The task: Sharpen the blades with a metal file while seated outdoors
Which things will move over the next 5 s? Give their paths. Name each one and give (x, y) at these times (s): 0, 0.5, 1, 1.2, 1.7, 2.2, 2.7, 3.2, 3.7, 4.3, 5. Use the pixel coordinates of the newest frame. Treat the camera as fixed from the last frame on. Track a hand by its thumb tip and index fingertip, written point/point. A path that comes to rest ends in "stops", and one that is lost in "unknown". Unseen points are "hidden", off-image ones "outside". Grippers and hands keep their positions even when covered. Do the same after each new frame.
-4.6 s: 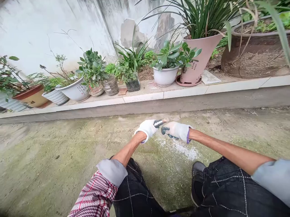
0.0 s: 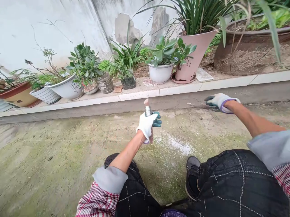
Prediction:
wooden stick wound with wire coil: (149, 119) (149, 122) (151, 125) (149, 125) (150, 134) (147, 121) (157, 131) (146, 116) (155, 130) (148, 118) (155, 130)
left hand: (157, 113)/(155, 113) (159, 117)/(157, 117) (164, 120)/(163, 120) (160, 119)/(160, 118) (150, 136)/(152, 136) (149, 125)/(150, 123) (157, 133)/(158, 133) (150, 121)/(151, 118) (154, 131)/(155, 130) (150, 123)/(151, 120) (157, 132)/(157, 131)
right hand: (204, 97)/(208, 105) (180, 112)/(178, 108) (164, 127)/(162, 123) (162, 127)/(161, 127) (165, 124)/(164, 127) (163, 132)/(162, 135) (166, 120)/(165, 122) (162, 132)/(161, 135) (164, 120)/(163, 122) (161, 132)/(159, 134) (168, 117)/(166, 119)

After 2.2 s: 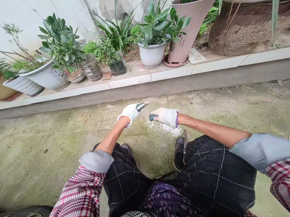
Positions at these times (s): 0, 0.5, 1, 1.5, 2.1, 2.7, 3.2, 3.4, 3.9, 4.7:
wooden stick wound with wire coil: (137, 108) (147, 117) (136, 103) (145, 116) (138, 105) (145, 117) (140, 113) (139, 112) (141, 106) (142, 118)
left hand: (139, 112)/(140, 110) (147, 119)/(148, 119) (140, 108)/(141, 105) (144, 117)/(146, 117) (140, 110)/(141, 107) (147, 118)/(148, 117) unknown
right hand: (153, 118)/(152, 121) (155, 106)/(154, 108) (152, 117)/(151, 120) (154, 106)/(152, 109) (150, 118)/(149, 120) (157, 103)/(156, 105) (150, 118)/(150, 121) (149, 114)/(148, 116) (154, 107)/(152, 109) (151, 111)/(152, 112)

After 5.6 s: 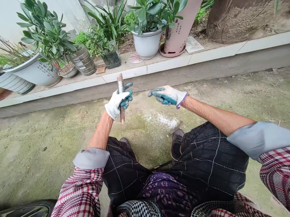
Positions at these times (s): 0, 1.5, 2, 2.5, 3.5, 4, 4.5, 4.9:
wooden stick wound with wire coil: (121, 98) (127, 100) (132, 102) (137, 105) (146, 111) (123, 98) (138, 115) (144, 109)
plain brown wooden stick: hidden (166, 126) (165, 125) (162, 123) (173, 124) (165, 115) (153, 126) (169, 123)
left hand: (132, 94)/(132, 87) (139, 96)/(136, 96) (143, 98)/(141, 98) (138, 110)/(139, 108) (148, 113)/(148, 112) (133, 95)/(133, 91) (137, 116)/(139, 116) (145, 111)/(145, 108)
right hand: (152, 95)/(149, 96) (142, 96)/(145, 102) (145, 103)/(148, 104) (148, 110)/(150, 110) (153, 98)/(155, 101) (155, 99)/(154, 101) (150, 100)/(149, 103) (156, 103)/(156, 105)

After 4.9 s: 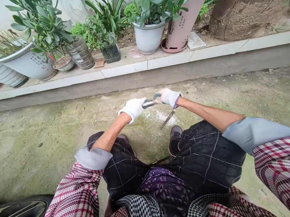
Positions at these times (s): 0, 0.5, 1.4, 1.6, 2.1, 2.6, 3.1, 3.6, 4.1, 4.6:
wooden stick wound with wire coil: (143, 105) (133, 99) (132, 98) (139, 107) (141, 102) (141, 108) (133, 101) (117, 95) (145, 117) (137, 117)
plain brown wooden stick: (168, 119) (157, 121) (164, 116) (155, 118) (152, 118) (149, 118) (151, 116) (155, 112) (165, 106) (159, 121)
left hand: (145, 107)/(145, 104) (131, 101)/(131, 101) (133, 101)/(132, 100) (137, 107)/(137, 108) (143, 105)/(142, 102) (141, 108)/(141, 109) (145, 97)/(146, 91) (124, 96)/(123, 95) (154, 127)/(150, 124) (140, 122)/(139, 117)
right hand: (155, 100)/(156, 102) (147, 106)/(149, 107) (149, 105)/(151, 108) (150, 101)/(152, 102) (153, 101)/(152, 104) (152, 100)/(151, 102) (148, 104)/(147, 107) (152, 97)/(151, 101) (158, 102)/(156, 103) (147, 112)/(147, 113)

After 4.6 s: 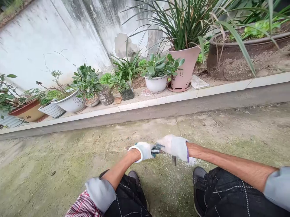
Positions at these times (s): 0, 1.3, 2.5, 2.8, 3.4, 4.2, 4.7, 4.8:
wooden stick wound with wire coil: (150, 151) (157, 139) (157, 148) (150, 133) (158, 145) (149, 126) (137, 130) (137, 130)
plain brown wooden stick: (174, 160) (180, 147) (174, 150) (172, 151) (178, 153) (186, 157) (175, 145) (175, 145)
left hand: (153, 157)/(153, 151) (161, 144)/(159, 138) (158, 148)/(157, 145) (157, 134)/(157, 131) (160, 150)/(161, 146) (155, 130)/(153, 127) (143, 121)/(141, 121) (143, 120)/(142, 120)
right hand: (161, 147)/(160, 148) (162, 134)/(163, 134) (165, 142)/(165, 142) (160, 135)/(160, 136) (165, 138)/(167, 140) (160, 133)/(160, 130) (159, 122)/(162, 124) (160, 121)/(163, 124)

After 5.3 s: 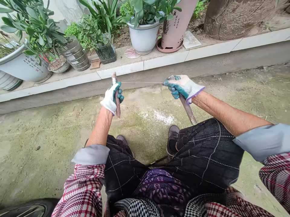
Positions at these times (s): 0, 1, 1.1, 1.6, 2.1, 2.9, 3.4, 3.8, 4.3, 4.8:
wooden stick wound with wire coil: (116, 95) (82, 104) (85, 105) (96, 105) (130, 84) hidden hidden hidden hidden hidden
plain brown wooden stick: (186, 105) (221, 99) (225, 101) (242, 107) (261, 115) (148, 101) (129, 108) (128, 110) (129, 100) (140, 108)
left hand: (119, 83)/(119, 83) (81, 89)/(83, 91) (83, 91)/(84, 93) (102, 93)/(100, 94) (132, 87)/(131, 78) (151, 97)/(149, 98) (139, 94)/(143, 97) (135, 94)/(143, 101) (135, 98)/(137, 100) (141, 115)/(139, 113)
right hand: (163, 83)/(165, 83) (214, 78)/(215, 79) unknown

